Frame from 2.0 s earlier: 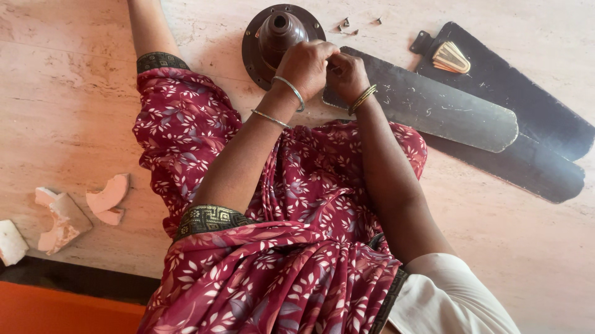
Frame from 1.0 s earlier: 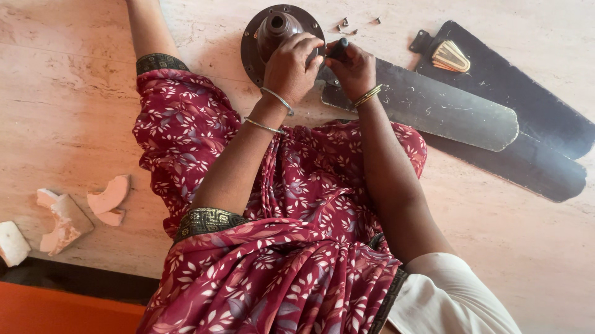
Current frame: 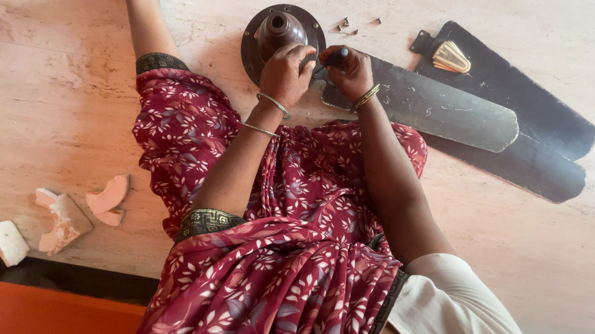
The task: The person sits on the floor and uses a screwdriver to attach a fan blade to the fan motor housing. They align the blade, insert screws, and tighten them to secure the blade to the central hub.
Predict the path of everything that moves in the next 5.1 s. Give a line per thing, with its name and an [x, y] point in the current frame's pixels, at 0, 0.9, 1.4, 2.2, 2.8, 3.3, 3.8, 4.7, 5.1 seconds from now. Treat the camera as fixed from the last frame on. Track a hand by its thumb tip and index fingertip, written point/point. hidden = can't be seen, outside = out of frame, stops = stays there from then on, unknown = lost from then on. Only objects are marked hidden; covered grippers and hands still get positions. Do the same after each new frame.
black-handled screwdriver: [335, 58] [333, 64] [328, 62] [327, 62] [327, 65] [325, 62] [320, 60] stops
left hand: [313, 62]/[312, 51] [333, 60]/[323, 57] [331, 67]/[329, 55] [324, 61]/[330, 55] [326, 66]/[326, 58] [322, 64]/[326, 58] [322, 63]/[325, 50] [325, 69]/[323, 58] [325, 68]/[318, 59]
right hand: [331, 68]/[324, 56] [325, 67]/[327, 63] [326, 68]/[328, 61] [323, 70]/[324, 61] [325, 67]/[327, 61] [322, 69]/[323, 63] stops

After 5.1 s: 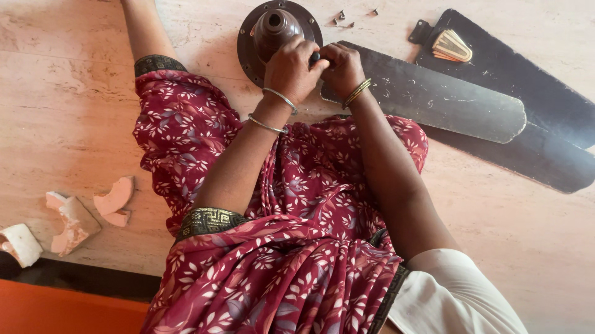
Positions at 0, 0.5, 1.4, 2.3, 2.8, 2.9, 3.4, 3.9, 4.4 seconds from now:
black-handled screwdriver: [315, 58] [317, 57] [335, 44] [332, 47] [331, 48] [331, 48] [329, 50] stops
left hand: [321, 61]/[314, 52] [319, 64]/[317, 47] [305, 60]/[304, 49] [300, 63]/[299, 52] [299, 65]/[299, 54] [299, 65]/[299, 54] [300, 65]/[299, 54] [323, 56]/[319, 43] [321, 56]/[317, 44]
right hand: [318, 64]/[318, 56] [316, 66]/[318, 56] [325, 52]/[336, 42] [325, 56]/[329, 43] [324, 57]/[326, 45] [323, 58]/[326, 44] [321, 60]/[322, 47] stops

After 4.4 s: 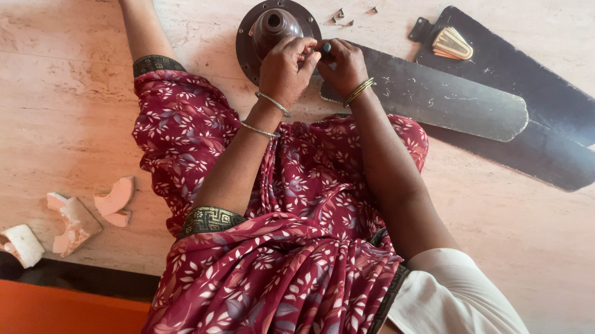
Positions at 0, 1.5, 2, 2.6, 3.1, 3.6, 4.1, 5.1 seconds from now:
left hand: [319, 54]/[315, 42] [323, 53]/[314, 46] [327, 53]/[319, 49] [318, 54]/[324, 49] [317, 51]/[325, 50] [316, 50]/[327, 48] [316, 51]/[326, 49] [324, 62]/[321, 49]

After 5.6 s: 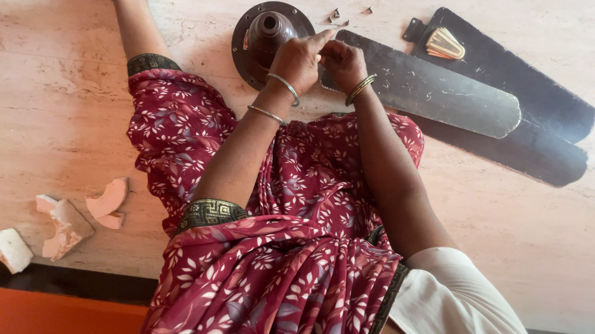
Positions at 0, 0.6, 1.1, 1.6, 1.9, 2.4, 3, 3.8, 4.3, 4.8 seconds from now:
black-handled screwdriver: [321, 54] hidden hidden [322, 43] [318, 43] [339, 32] [362, 19] [358, 16] [355, 22] [362, 14]
left hand: [318, 53]/[334, 28] [324, 47]/[344, 35] [324, 45]/[340, 34] [327, 46]/[323, 32] [326, 45]/[318, 25] [317, 52]/[326, 42] [294, 73]/[293, 60] [279, 137]/[278, 128] stops
right hand: [320, 58]/[318, 48] [327, 51]/[326, 53] [324, 53]/[325, 55] [322, 51]/[322, 49] [316, 56]/[318, 54] [317, 59]/[315, 51] [348, 34]/[353, 23] [357, 26]/[362, 16] [356, 29]/[358, 23] [356, 27]/[366, 20]

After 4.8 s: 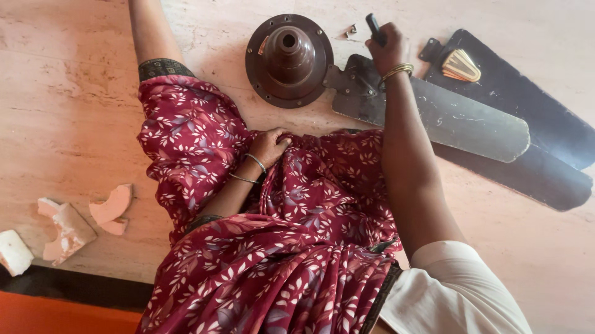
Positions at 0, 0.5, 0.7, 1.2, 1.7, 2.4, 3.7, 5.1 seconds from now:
black-handled screwdriver: [377, 32] [369, 47] [367, 44] [386, 34] [294, 120] [315, 133] [296, 110] [293, 105]
left hand: [290, 140]/[289, 132] [286, 140]/[285, 131] [286, 140]/[285, 130] [286, 139]/[284, 131] [274, 121]/[289, 121] [312, 150]/[311, 148] [290, 132]/[295, 133] [287, 128]/[293, 129]
right hand: [370, 43]/[380, 38] [368, 54]/[371, 47] [368, 52]/[372, 46] [379, 39]/[385, 35] [283, 126]/[282, 121] [307, 102]/[311, 99] [334, 70]/[333, 53] [333, 69]/[332, 67]

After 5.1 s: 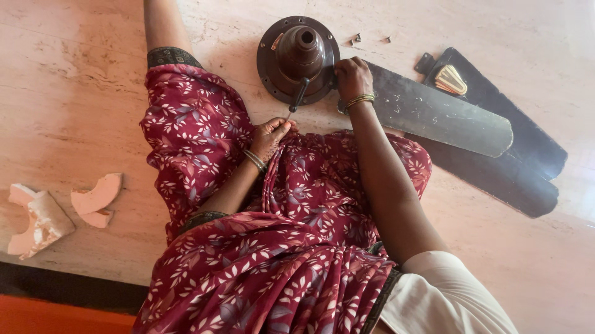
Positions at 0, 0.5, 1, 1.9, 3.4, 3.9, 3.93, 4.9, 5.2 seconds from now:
black-handled screwdriver: [297, 101] [298, 98] [325, 96] [370, 67] [356, 61] stops
left hand: [288, 124]/[294, 125] [288, 122]/[294, 122] [312, 117]/[317, 117] [293, 120]/[295, 118] [303, 92]/[305, 85] [305, 96]/[306, 89] [305, 96]/[306, 90] [313, 82]/[315, 77] [340, 62]/[342, 57]
right hand: [338, 71]/[337, 68] [334, 71]/[339, 62] [340, 90]/[336, 75] [385, 59]/[396, 51] [361, 62]/[372, 47] [365, 61]/[378, 48] [365, 60]/[378, 47] [363, 58]/[374, 42] [362, 58]/[372, 40]

